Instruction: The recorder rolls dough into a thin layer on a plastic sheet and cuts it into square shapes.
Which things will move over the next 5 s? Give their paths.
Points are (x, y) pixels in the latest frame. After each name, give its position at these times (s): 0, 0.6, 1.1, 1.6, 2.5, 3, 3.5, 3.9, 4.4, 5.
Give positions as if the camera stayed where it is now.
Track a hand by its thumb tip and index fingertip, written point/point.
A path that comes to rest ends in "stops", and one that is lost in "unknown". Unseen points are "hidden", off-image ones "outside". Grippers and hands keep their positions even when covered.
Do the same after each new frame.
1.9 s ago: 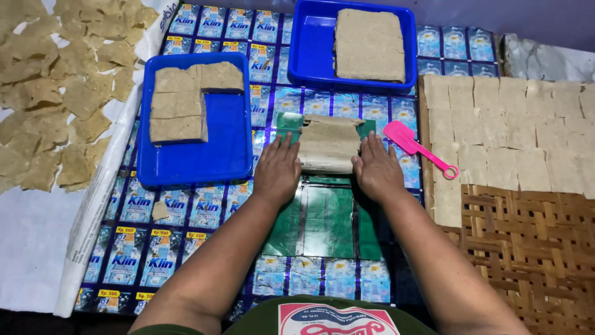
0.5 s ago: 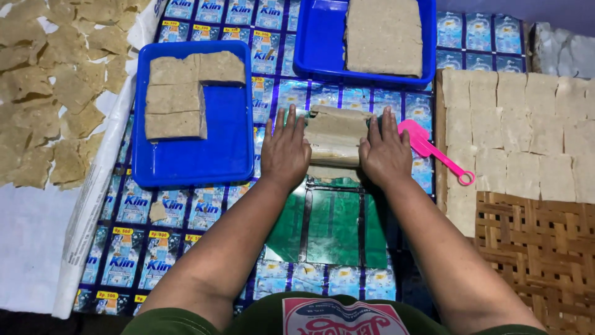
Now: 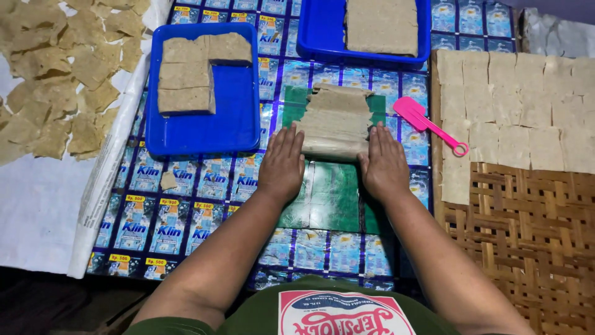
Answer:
pale pipe rolling pin: (335, 150) (330, 145) (330, 124) (332, 121) (328, 156) (331, 131) (335, 122) (329, 139) (328, 130) (333, 121)
left hand: (302, 156)/(301, 132) (308, 135)/(299, 117) (301, 92)/(295, 69) (302, 93)/(299, 68) (300, 173)/(297, 146) (311, 115)/(302, 93) (307, 96)/(302, 69) (305, 148)/(303, 125) (309, 131)/(304, 107) (314, 107)/(313, 86)
right hand: (360, 155)/(375, 129) (354, 136)/(376, 116) (353, 94)/(368, 71) (351, 93)/(371, 67) (350, 172)/(371, 143) (354, 116)/(369, 95) (356, 91)/(372, 67) (350, 143)/(370, 116) (352, 125)/(372, 102) (354, 104)/(367, 81)

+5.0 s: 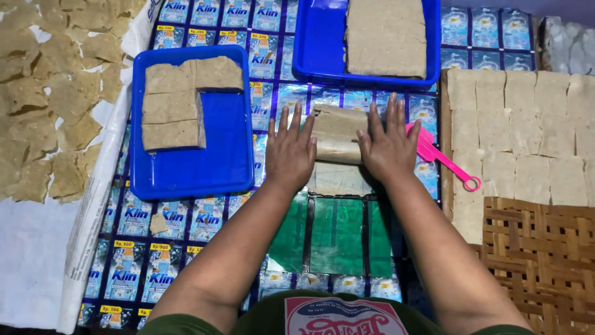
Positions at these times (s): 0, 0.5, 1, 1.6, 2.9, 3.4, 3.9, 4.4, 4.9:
pale pipe rolling pin: (337, 151) (330, 188) (327, 157) (297, 142) (302, 146) (301, 144) stops
pink plastic spatula: (439, 155) (439, 155) (436, 149) (401, 205) (382, 204) (382, 169) (335, 225) (331, 217) (332, 195)
left hand: (315, 138)/(313, 114) (315, 202)/(301, 175) (298, 196)/(281, 173) (293, 196)/(301, 182) (302, 197)/(309, 184) (300, 197)/(307, 184) stops
right hand: (359, 132)/(373, 105) (354, 210)/(369, 179) (422, 157)/(441, 146) (394, 213)/(407, 210) (379, 198)/(388, 198) (378, 163)/(387, 166) (332, 222)/(340, 222) (327, 213)/(334, 215) (330, 191)/(338, 193)

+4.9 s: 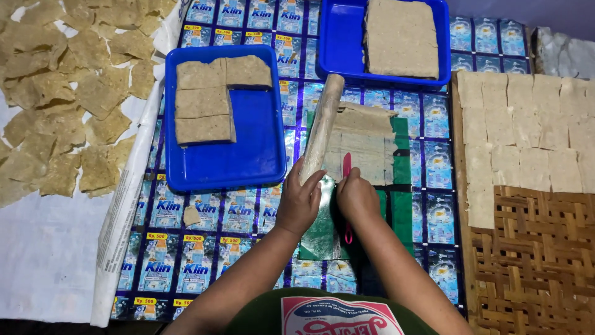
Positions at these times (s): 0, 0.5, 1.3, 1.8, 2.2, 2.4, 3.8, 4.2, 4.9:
pink plastic spatula: (347, 184) (354, 156) (433, 157) (412, 152) (392, 150) (375, 151) (385, 183) (410, 185) (414, 198)
right hand: (345, 180)/(351, 183) (351, 155)/(359, 157) (421, 157)/(419, 154) (398, 154)/(402, 154) (380, 156)/(382, 154) (362, 155)/(364, 152) (376, 187)/(374, 183) (405, 186)/(401, 174) (396, 193)/(392, 186)

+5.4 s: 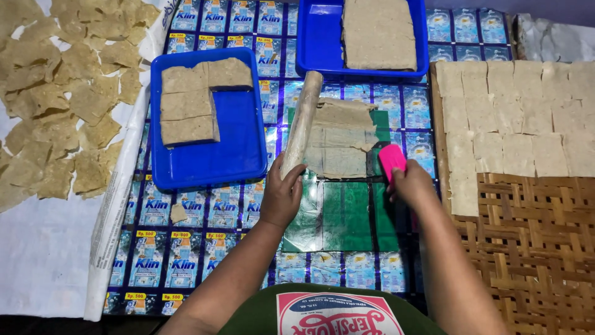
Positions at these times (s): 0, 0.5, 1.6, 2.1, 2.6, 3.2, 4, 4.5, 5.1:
pink plastic spatula: (399, 177) (378, 204) (395, 179) (330, 203) (397, 188) (407, 151) (400, 177) (394, 166) (384, 185)
cut dough square: (345, 162) (345, 162) (345, 162) (345, 162) (345, 162) (345, 162) (345, 162) (346, 155) (321, 138)
left hand: (299, 177)/(306, 165) (300, 180)/(307, 167) (302, 181)/(309, 169) (302, 182)/(308, 169) (301, 182)/(310, 167) (302, 181)/(309, 166) (350, 179)/(338, 150) (361, 164)/(353, 153) (326, 138)/(321, 134)
right hand: (390, 174)/(397, 175) (378, 200)/(378, 203) (387, 179)/(388, 177) (325, 205)/(327, 202) (393, 190)/(387, 173) (407, 148)/(408, 143) (381, 172)/(394, 176) (371, 158)/(383, 162) (361, 175)/(367, 155)

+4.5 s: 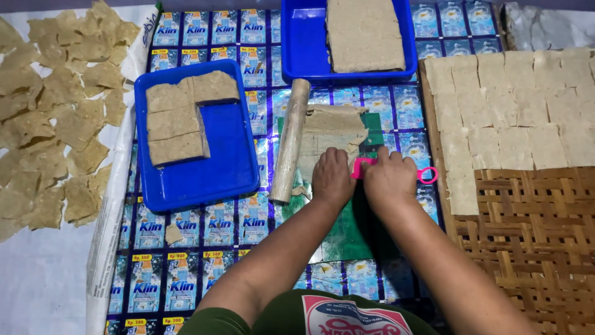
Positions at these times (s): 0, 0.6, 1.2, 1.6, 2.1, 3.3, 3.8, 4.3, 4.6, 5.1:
pale pipe rolling pin: (290, 140) (290, 140) (290, 140) (290, 140) (290, 140) (290, 140) (290, 140) (290, 140) (275, 138) (273, 137)
pink plastic spatula: (386, 171) (377, 192) (393, 197) (393, 197) (393, 197) (393, 197) (386, 196) (375, 185) (324, 193) (337, 159)
thin beige dough sheet: (332, 133) (332, 133) (332, 133) (332, 133) (332, 133) (332, 133) (332, 133) (332, 133) (332, 133) (318, 129)
cut dough square: (337, 162) (308, 149) (367, 195) (442, 216) (493, 177) (496, 192) (479, 192) stops
left hand: (353, 171)/(344, 161) (313, 150)/(307, 146) (354, 178)/(351, 180) (396, 222)/(384, 213) (388, 235)/(396, 229) (391, 237)/(400, 231) (372, 225)/(374, 217) (311, 204)/(297, 179) (288, 200)/(273, 178) (275, 184)/(268, 157)
right hand: (362, 165)/(374, 168) (351, 184)/(356, 163) (395, 191)/(384, 182) (469, 215)/(464, 204) (507, 192)/(519, 177) (512, 208)/(517, 193) (414, 215)/(412, 204) (385, 201)/(376, 185) (335, 204)/(321, 192) (341, 169)/(334, 158)

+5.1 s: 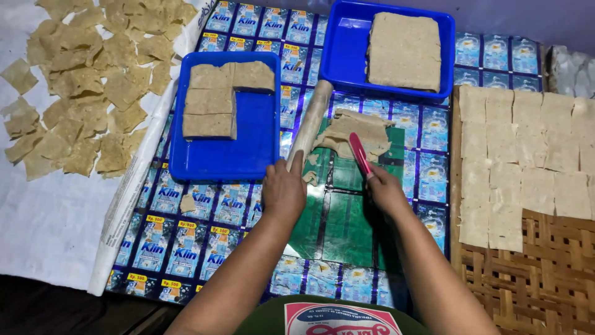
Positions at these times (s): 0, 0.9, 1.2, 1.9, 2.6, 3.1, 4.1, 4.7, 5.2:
pale pipe rolling pin: (306, 135) (311, 143) (313, 145) (320, 135) (362, 129) (360, 129) (360, 152) (356, 151) (360, 162)
pink plastic spatula: (366, 167) (354, 158) (400, 169) (357, 199) (365, 215) stops
left hand: (302, 181)/(300, 153) (310, 196)/(293, 169) (313, 196)/(296, 169) (316, 191)/(303, 171) (335, 136)/(339, 113) (337, 110)/(331, 112) (336, 133)/(334, 114) (336, 111)/(329, 101) (335, 132)/(334, 106)
right hand: (369, 178)/(363, 166) (358, 165)/(358, 160) (401, 178)/(406, 167) (365, 227)/(351, 194) (396, 111)/(409, 119) (394, 112)/(400, 123) (395, 140)/(401, 117) (386, 128)/(397, 120) (388, 135)/(392, 116)

